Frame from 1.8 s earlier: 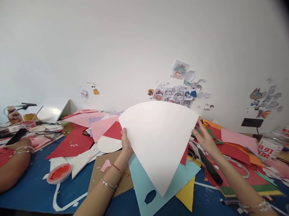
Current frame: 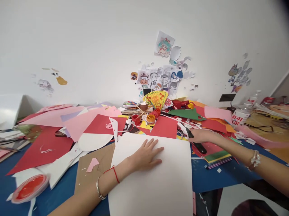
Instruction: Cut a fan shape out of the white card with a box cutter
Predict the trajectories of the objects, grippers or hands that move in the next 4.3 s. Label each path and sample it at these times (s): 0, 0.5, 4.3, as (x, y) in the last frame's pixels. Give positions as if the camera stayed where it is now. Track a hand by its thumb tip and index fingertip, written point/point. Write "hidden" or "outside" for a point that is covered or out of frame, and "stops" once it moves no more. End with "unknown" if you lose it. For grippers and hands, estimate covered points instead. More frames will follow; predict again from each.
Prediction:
white fan-shaped card: (154, 180) (155, 172) (143, 168)
black box cutter: (195, 142) (187, 116) (205, 155)
left hand: (161, 162)/(164, 149) (164, 161)/(167, 149) (119, 150)/(117, 136)
right hand: (189, 139)/(190, 136) (188, 119)/(185, 118) (201, 165)/(199, 161)

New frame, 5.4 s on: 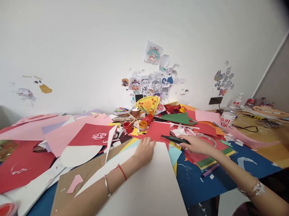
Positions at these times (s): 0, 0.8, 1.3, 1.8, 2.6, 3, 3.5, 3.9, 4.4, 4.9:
white fan-shaped card: (142, 187) (140, 186) (138, 185) (140, 186) (143, 190) (141, 188) (137, 192) (130, 169) (126, 184) (123, 183)
black box cutter: (177, 140) (168, 140) (155, 134) (152, 139) (158, 122) (169, 128) (168, 146) (178, 141) (187, 154) (182, 156)
left hand: (152, 148)/(153, 146) (157, 156)/(160, 148) (150, 148)/(148, 147) (151, 151)/(153, 149) (152, 154)/(154, 156) (156, 160)/(157, 158) (171, 178)/(172, 166) (163, 167)/(166, 152) (168, 183)/(170, 166) (169, 183)/(171, 165)
right hand: (179, 143)/(177, 141) (171, 140)/(165, 138) (155, 142)/(157, 139) (159, 149)/(158, 143) (161, 131)/(159, 127) (172, 132)/(169, 127) (166, 156)/(167, 152) (171, 145)/(178, 147) (190, 160)/(183, 148) (188, 161)/(176, 152)

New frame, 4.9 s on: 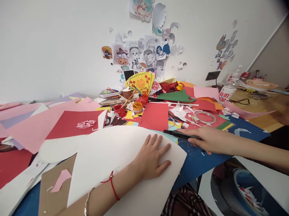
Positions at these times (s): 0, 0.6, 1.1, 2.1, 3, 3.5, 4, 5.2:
black box cutter: (183, 136) (179, 137) (180, 138) (188, 146) (197, 156) (201, 162) hidden (219, 160)
right hand: (190, 139)/(176, 131) (186, 140)/(173, 134) (188, 141)/(175, 136) (199, 150)/(184, 141) (209, 162)/(193, 149) (214, 167)/(197, 153) unknown

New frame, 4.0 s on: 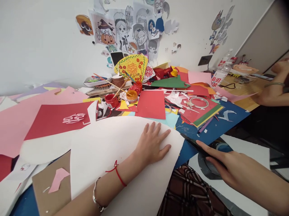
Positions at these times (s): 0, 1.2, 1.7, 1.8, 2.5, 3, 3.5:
white fan-shaped card: (123, 163) (121, 163) (124, 162) (126, 163) (136, 162) (147, 164) (145, 155)
black box cutter: hidden (213, 140) (191, 110) (189, 116) (187, 128) (185, 121) (130, 110)
left hand: (170, 146)/(170, 130) (169, 146)/(169, 130) (153, 128)/(150, 115) (147, 125)/(145, 114) (156, 126)/(153, 118) (149, 148)/(150, 132) (147, 146)/(145, 128)

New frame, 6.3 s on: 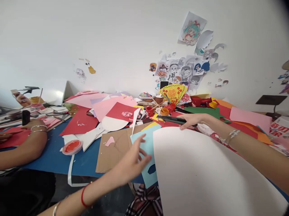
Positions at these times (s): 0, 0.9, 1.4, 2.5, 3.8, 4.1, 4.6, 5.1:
white fan-shaped card: (203, 179) (174, 166) hidden hidden (179, 165) (178, 165) (167, 160) (156, 163)
black box cutter: (175, 121) (145, 130) (143, 134) (146, 132) (163, 123) (169, 129) (163, 118) (150, 125)
left hand: (149, 153)/(146, 135) (161, 168)/(157, 147) unknown
right hand: (181, 130)/(180, 125) (150, 129)/(144, 129) (149, 130)/(141, 133) (154, 126)/(145, 131) (166, 126)/(161, 120) (171, 136)/(174, 133) (163, 126)/(164, 121) (152, 132)/(154, 127)

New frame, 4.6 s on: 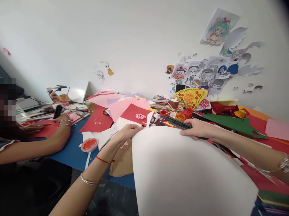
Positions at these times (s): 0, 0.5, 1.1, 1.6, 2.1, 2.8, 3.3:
white fan-shaped card: (187, 175) (172, 175) (170, 172) (168, 170) (169, 170) (169, 173) (169, 174)
black box cutter: (182, 125) (165, 130) (151, 126) (139, 125) (137, 129) (149, 129) (152, 129)
left hand: (146, 127)/(139, 135) (132, 134)/(136, 129) (158, 157)/(162, 145) (158, 157)/(162, 145) stops
right hand: (181, 133)/(182, 128) (167, 139)/(168, 133) (157, 126)/(151, 124) (146, 130)/(146, 127) (146, 133)/(145, 134) (156, 129)/(148, 128) (159, 127)/(152, 127)

